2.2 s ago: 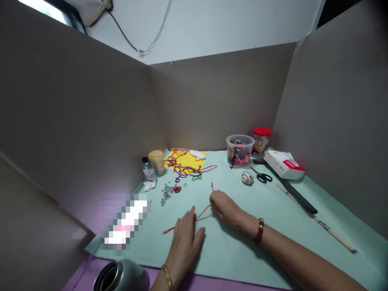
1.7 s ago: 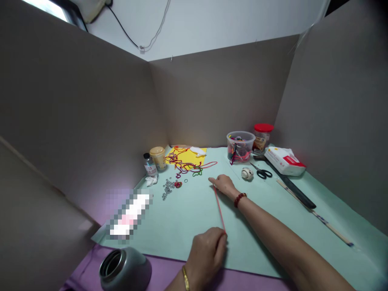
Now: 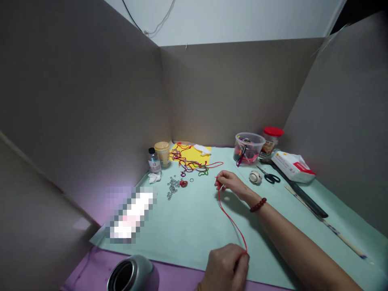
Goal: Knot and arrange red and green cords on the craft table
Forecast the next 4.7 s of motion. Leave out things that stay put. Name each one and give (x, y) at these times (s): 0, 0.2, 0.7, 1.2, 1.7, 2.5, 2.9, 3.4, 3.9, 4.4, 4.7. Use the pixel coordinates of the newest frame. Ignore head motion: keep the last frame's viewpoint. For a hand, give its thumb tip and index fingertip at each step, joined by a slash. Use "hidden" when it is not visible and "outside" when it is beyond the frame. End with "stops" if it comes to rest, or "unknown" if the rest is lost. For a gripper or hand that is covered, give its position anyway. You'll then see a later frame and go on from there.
red cord: (231, 220) (232, 221) (246, 240) (247, 265) outside (250, 287) (249, 285) (233, 212) (239, 200) (231, 198) (236, 198)
left hand: (243, 258)/(249, 268) (240, 257)/(248, 267) outside unknown
right hand: (217, 180)/(219, 180) (224, 178)/(226, 177) (250, 175)/(259, 179) (239, 192)/(241, 196) (226, 232)/(209, 212) (219, 239)/(208, 234) (220, 250)/(210, 249) (251, 204)/(256, 215) (250, 188)/(256, 191) (252, 190)/(259, 193) (251, 193)/(259, 195)

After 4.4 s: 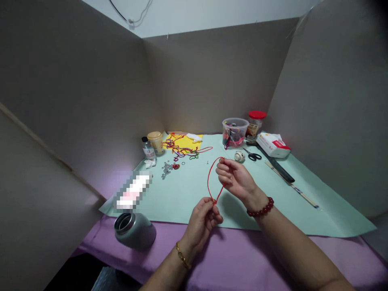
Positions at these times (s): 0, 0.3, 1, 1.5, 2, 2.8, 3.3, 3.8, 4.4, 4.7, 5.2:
red cord: (210, 171) (215, 172) (218, 187) (222, 200) (199, 181) (200, 172) stops
red cord: (205, 149) (205, 149) (205, 149) (205, 149) (205, 149) (195, 154) (202, 149) (204, 136) (207, 179) (207, 171) (212, 172)
green cord: (193, 156) (193, 156) (193, 156) (193, 156) (193, 156) (192, 158) (193, 141) (194, 115) (199, 167) (201, 170) (205, 168)
left hand: (215, 201)/(213, 206) (225, 208)/(225, 211) (221, 211)/(219, 223) (223, 227)/(220, 238) (191, 195)/(193, 206) unknown
right hand: (222, 161)/(226, 163) (221, 163)/(226, 164) (219, 162)/(225, 167) (213, 170)/(219, 174) (211, 169)/(214, 170) (195, 154)/(197, 153) (196, 141)/(196, 139) (199, 112)/(201, 111) (204, 164)/(206, 165) (207, 168)/(207, 169) (217, 157)/(216, 160)

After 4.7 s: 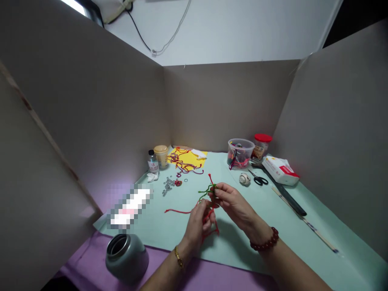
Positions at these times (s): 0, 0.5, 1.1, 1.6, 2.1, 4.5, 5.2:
red cord: (213, 194) (218, 196) (223, 200) (225, 196) (227, 193) (255, 214) (255, 214)
green cord: (207, 192) (211, 190) (220, 195) (224, 192) (227, 190) (250, 223) (250, 223)
left hand: (206, 198)/(216, 207) (207, 202)/(212, 206) (212, 205)/(210, 224) (207, 200)/(204, 220) (207, 199)/(206, 215) outside (219, 229)/(220, 225)
right hand: (214, 191)/(214, 191) (225, 180)/(223, 182) (238, 173)/(240, 176) (254, 165)/(255, 166) (259, 162)/(259, 162) unknown

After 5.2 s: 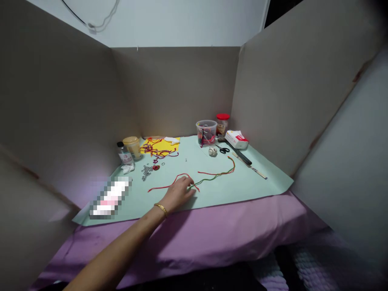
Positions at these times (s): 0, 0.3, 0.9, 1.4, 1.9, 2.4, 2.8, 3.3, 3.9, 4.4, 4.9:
red cord: (176, 178) (176, 178) (176, 178) (160, 187) (160, 190) (159, 187) (159, 188) (159, 184) (173, 144) (177, 148) (185, 168)
red cord: (219, 174) (219, 174) (222, 170) (206, 170) (208, 169) (205, 169) (206, 169) (204, 169) (175, 143) (179, 147) (186, 167)
green cord: (213, 178) (209, 177) (198, 176) (192, 180) (195, 186) (195, 184) (204, 171) (202, 171) (199, 182) stops
left hand: (193, 190)/(194, 188) (192, 189)/(191, 193) (192, 178)/(193, 180) (184, 168)/(184, 171) (180, 164)/(182, 172) (183, 166)/(185, 171) (184, 167)/(184, 172) (187, 165)/(188, 169) (150, 111)/(151, 109) (147, 124)/(143, 122) (153, 164)/(148, 168)

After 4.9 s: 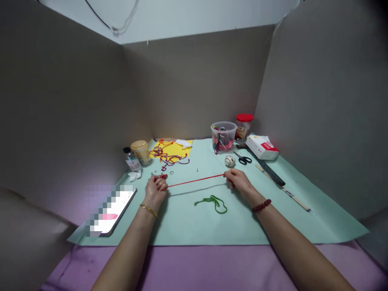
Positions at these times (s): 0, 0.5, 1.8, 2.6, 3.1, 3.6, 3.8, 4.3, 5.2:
red cord: (195, 181) (203, 187) (197, 188) (197, 188) (197, 188) (197, 188) (197, 188) (197, 188) (191, 193)
red cord: (197, 180) (205, 186) (199, 188) (199, 188) (199, 188) (199, 188) (199, 188) (199, 188) (193, 192)
green cord: (213, 202) (213, 202) (214, 198) (205, 198) (202, 202) (203, 205) (208, 199) (203, 215) (203, 215)
right hand: (225, 174)/(226, 179) (229, 181)/(230, 181) (233, 184)/(237, 181) (224, 175)/(225, 169) (204, 195)/(204, 195) (208, 202)/(213, 210) (228, 194)/(235, 204) (228, 191)/(226, 191) (199, 190)/(199, 193)

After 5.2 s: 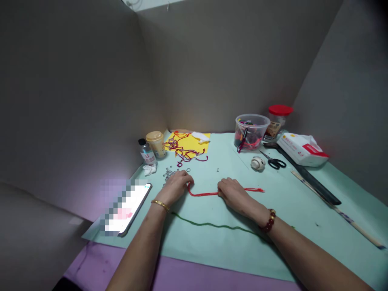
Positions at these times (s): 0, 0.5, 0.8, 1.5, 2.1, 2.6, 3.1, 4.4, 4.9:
red cord: (211, 194) (214, 195) (250, 191) (255, 192) (258, 192) (215, 179) (242, 163) (240, 169) (240, 169)
red cord: (213, 194) (216, 197) (252, 191) (257, 190) (260, 191) (217, 179) (243, 162) (241, 172) (242, 170)
left hand: (185, 184)/(194, 186) (203, 184)/(205, 187) (214, 192)/(216, 192) (214, 192)/(218, 193) (215, 190)/(217, 195) (201, 176)/(202, 181) (224, 185)/(225, 188) (227, 187)/(221, 190) (228, 188)/(221, 190)
right hand: (221, 192)/(221, 195) (219, 188)/(216, 182) (213, 193)/(210, 194) (219, 191)/(222, 198) (220, 190)/(222, 196) (225, 181)/(226, 189) (259, 150)/(262, 155) (262, 148)/(263, 153) (262, 148)/(260, 152)

